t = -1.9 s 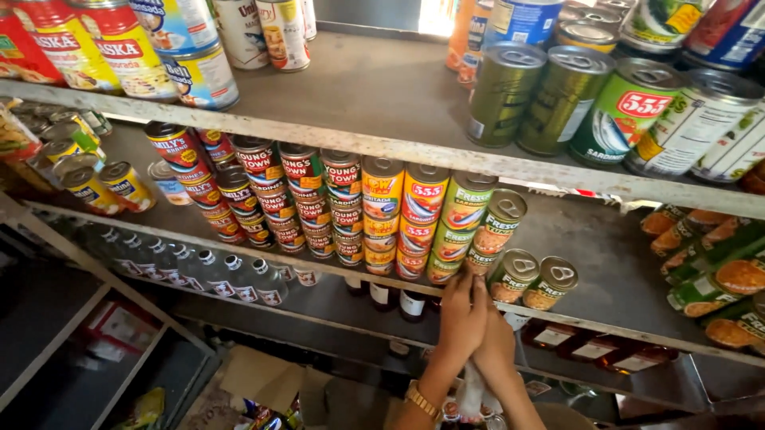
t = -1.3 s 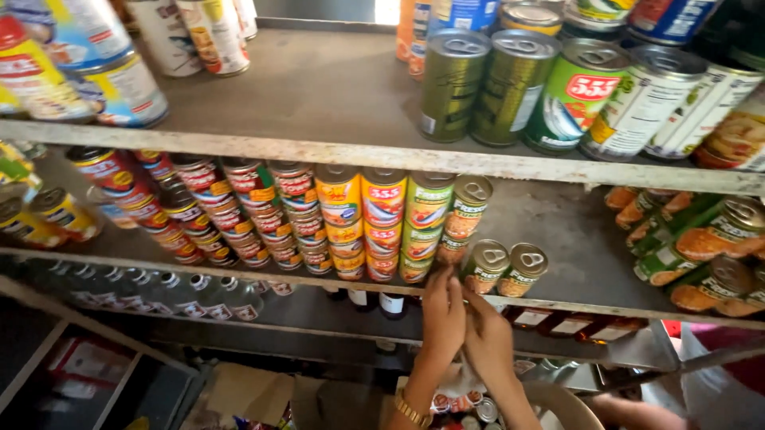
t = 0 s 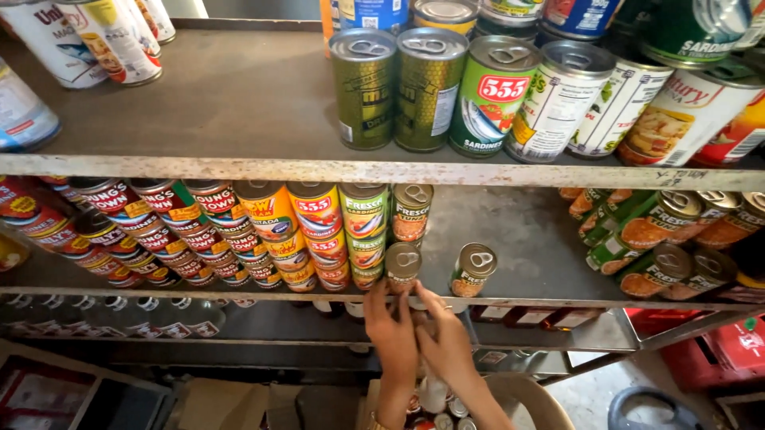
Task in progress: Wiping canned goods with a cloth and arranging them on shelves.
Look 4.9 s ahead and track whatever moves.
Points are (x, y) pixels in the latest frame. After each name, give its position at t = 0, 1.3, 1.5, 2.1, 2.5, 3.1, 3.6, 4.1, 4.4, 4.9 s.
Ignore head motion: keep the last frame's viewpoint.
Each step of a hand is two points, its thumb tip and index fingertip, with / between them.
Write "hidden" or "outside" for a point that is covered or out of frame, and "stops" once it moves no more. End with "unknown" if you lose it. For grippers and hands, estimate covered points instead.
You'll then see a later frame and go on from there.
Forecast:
beige wiping cloth: (433, 389) (435, 400) (435, 399) (434, 384) (438, 386) (439, 345) (457, 332) (440, 361) (428, 359) (434, 362)
green Fresca tuna can: (403, 268) (413, 266) (413, 265) (414, 254) (409, 255) (403, 258) (403, 258) (409, 263) (402, 257) (402, 254)
green Fresca tuna can: (472, 270) (472, 270) (472, 270) (472, 270) (472, 270) (472, 270) (473, 271) (445, 261) (440, 262) (438, 263)
left hand: (404, 294)/(384, 279) (410, 291)/(398, 277) (410, 291)/(399, 279) (412, 279)/(397, 261) (407, 288)/(396, 267) (438, 316)/(436, 302) (456, 303)/(448, 275) (433, 310)/(402, 281) (424, 302)/(395, 276) (431, 301)/(396, 273)
right hand: (420, 321)/(420, 280) (425, 325)/(432, 283) (425, 325)/(430, 283) (428, 312)/(429, 273) (428, 314)/(424, 272) (444, 304)/(445, 306) (464, 292)/(493, 265) (441, 284)/(459, 256) (427, 284)/(456, 247) (416, 286)/(420, 264)

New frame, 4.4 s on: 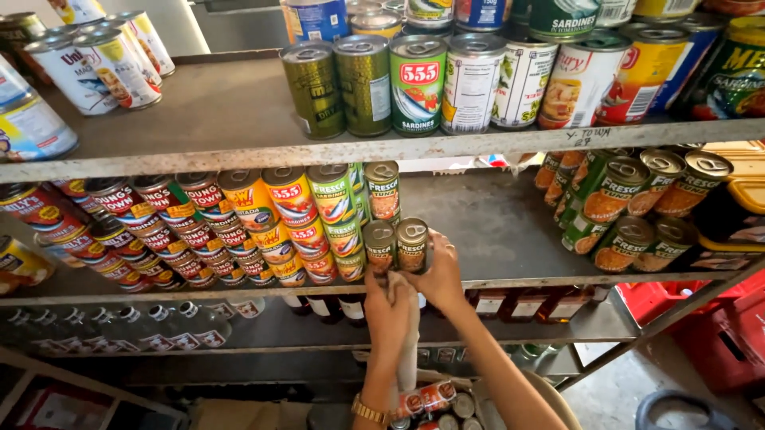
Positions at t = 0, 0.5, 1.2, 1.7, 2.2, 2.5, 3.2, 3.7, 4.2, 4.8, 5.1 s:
beige wiping cloth: (406, 334) (412, 338) (401, 291) (357, 347) (350, 343) (351, 340) (423, 324) (565, 368) (675, 385) (665, 298) (686, 337)
green Fresca tuna can: (623, 244) (623, 244) (623, 244) (623, 244) (623, 244) (623, 244) (623, 244) (623, 244) (623, 244) (623, 228) (624, 240)
left hand: (400, 281)/(373, 261) (407, 281)/(374, 259) (408, 277)/(372, 239) (389, 259)/(381, 247) (391, 255)/(383, 248) (388, 254)/(384, 251) (395, 284)/(394, 279) (553, 312)/(556, 297) (627, 307)/(625, 298) (635, 243)/(617, 215) (643, 244)/(638, 212)
right hand: (402, 266)/(425, 229) (393, 269)/(397, 250) (405, 269)/(418, 238) (411, 281)/(413, 250) (409, 241)/(398, 210) (405, 220)/(392, 217) (463, 255)/(456, 256) (586, 330)/(593, 291) (690, 315)/(693, 298) (656, 247)/(659, 212) (659, 262)/(653, 242)

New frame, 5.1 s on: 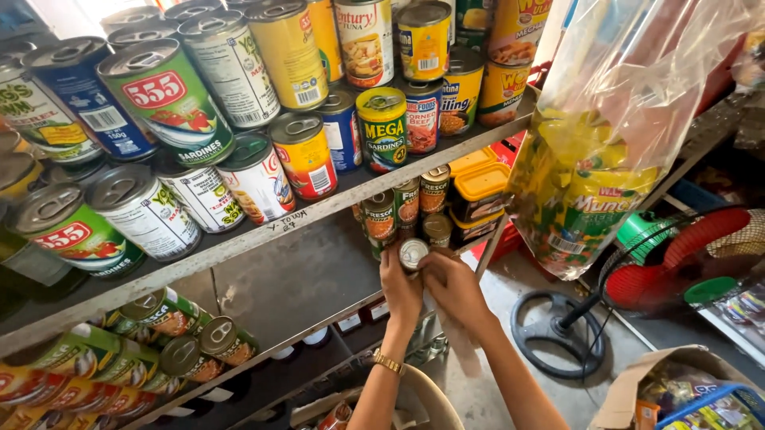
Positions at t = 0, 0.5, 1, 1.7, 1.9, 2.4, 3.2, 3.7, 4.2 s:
beige wiping cloth: (458, 334) (426, 345) outside outside outside outside outside outside outside
green Fresca tuna can: (412, 256) (397, 341) outside outside outside outside outside outside hidden
left hand: (417, 264)/(404, 240) (426, 344)/(392, 324) outside/(314, 429) outside outside outside outside outside outside
right hand: (429, 277)/(422, 261) (420, 338)/(426, 302) outside/(319, 424) outside outside outside outside outside outside

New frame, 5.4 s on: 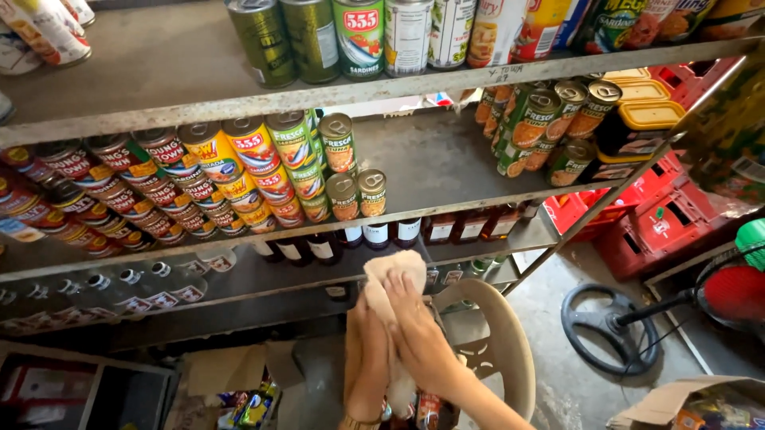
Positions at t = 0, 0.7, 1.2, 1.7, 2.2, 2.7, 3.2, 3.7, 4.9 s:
beige wiping cloth: (393, 287) (407, 275) (422, 323) (428, 328) (436, 280) (434, 277) (440, 277) (406, 296) (418, 302)
green Fresca tuna can: hidden hidden (406, 293) (422, 293) (415, 289) (412, 291) (402, 286) (383, 295) (391, 296)
left hand: (376, 307)/(382, 285) (386, 290)/(387, 276) (389, 279)/(400, 274) (421, 288)/(414, 279) (430, 290)/(424, 282) (400, 284)/(405, 274) (427, 302)/(400, 268) (408, 308)/(390, 273) (410, 312)/(389, 272)
right hand: (399, 321)/(393, 278) (407, 309)/(416, 266) (438, 286)/(427, 273) (443, 262)/(422, 262) (446, 262)/(436, 246) (432, 281)/(433, 249) (460, 259)/(446, 253) (413, 312)/(404, 303) (417, 290)/(413, 280)

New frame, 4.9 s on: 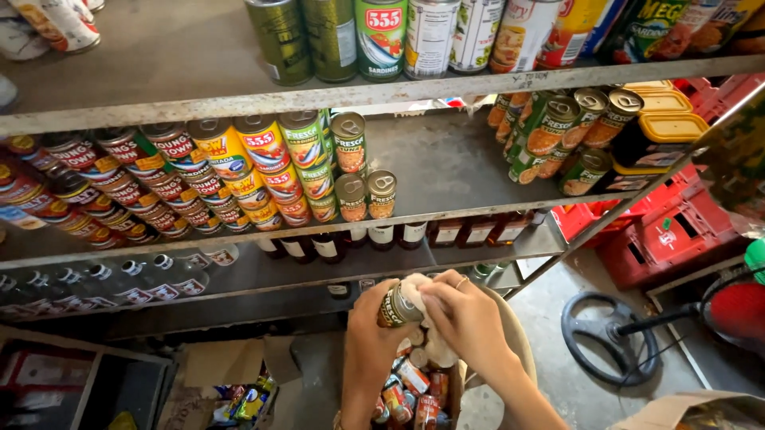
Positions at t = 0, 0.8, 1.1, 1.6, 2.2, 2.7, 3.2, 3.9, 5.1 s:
beige wiping cloth: (427, 313) (428, 328) (432, 317) (442, 330) (407, 307) (405, 302) (413, 291) (390, 283) (449, 307)
green Fresca tuna can: (398, 306) (399, 310) (405, 312) (386, 299) (380, 287) (374, 284) (383, 288) hidden (424, 250)
left hand: (417, 322)/(397, 280) (420, 322)/(398, 285) (427, 325)/(404, 287) (359, 283)/(389, 280) (358, 279)/(393, 279) (352, 279)/(390, 275) (397, 299)/(391, 275) (380, 296)/(366, 280) (420, 244)/(412, 232)
right hand: (426, 300)/(422, 290) (431, 327)/(414, 315) (433, 308)/(420, 297) (433, 305)/(424, 286) (410, 326)/(399, 314) (408, 324)/(402, 317) (424, 295)/(419, 274) (399, 317)/(410, 269) (426, 280)/(425, 256)

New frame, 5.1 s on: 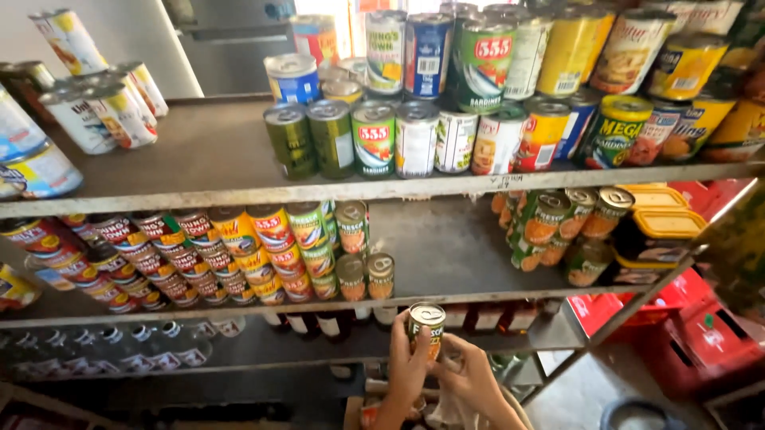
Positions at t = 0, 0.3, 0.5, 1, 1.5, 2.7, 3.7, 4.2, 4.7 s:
beige wiping cloth: (451, 394) (450, 362) (448, 359) (456, 364) (447, 358) (550, 304) (474, 379) (416, 414) (437, 427)
green Fresca tuna can: (426, 331) (433, 274) (430, 264) (430, 269) (416, 267) (411, 262) stops
green Fresca tuna can: (545, 217) (545, 217) (545, 217) (545, 217) (545, 217) (550, 197) (437, 354) (394, 394) (407, 398)
left hand: (424, 324)/(417, 311) (430, 300)/(415, 281) (428, 288)/(412, 270) (435, 299)/(417, 277) (425, 299)/(406, 276) (549, 212)/(530, 179) (455, 367)/(436, 338) (413, 392)/(394, 369) (425, 399)/(405, 375)
right hand: (428, 362)/(429, 337) (433, 296)/(449, 271) (429, 284)/(443, 259) (435, 289)/(443, 263) (425, 303)/(429, 262) (553, 230)/(569, 205) (482, 342)/(478, 326) (421, 392)/(408, 375) (433, 394)/(420, 380)

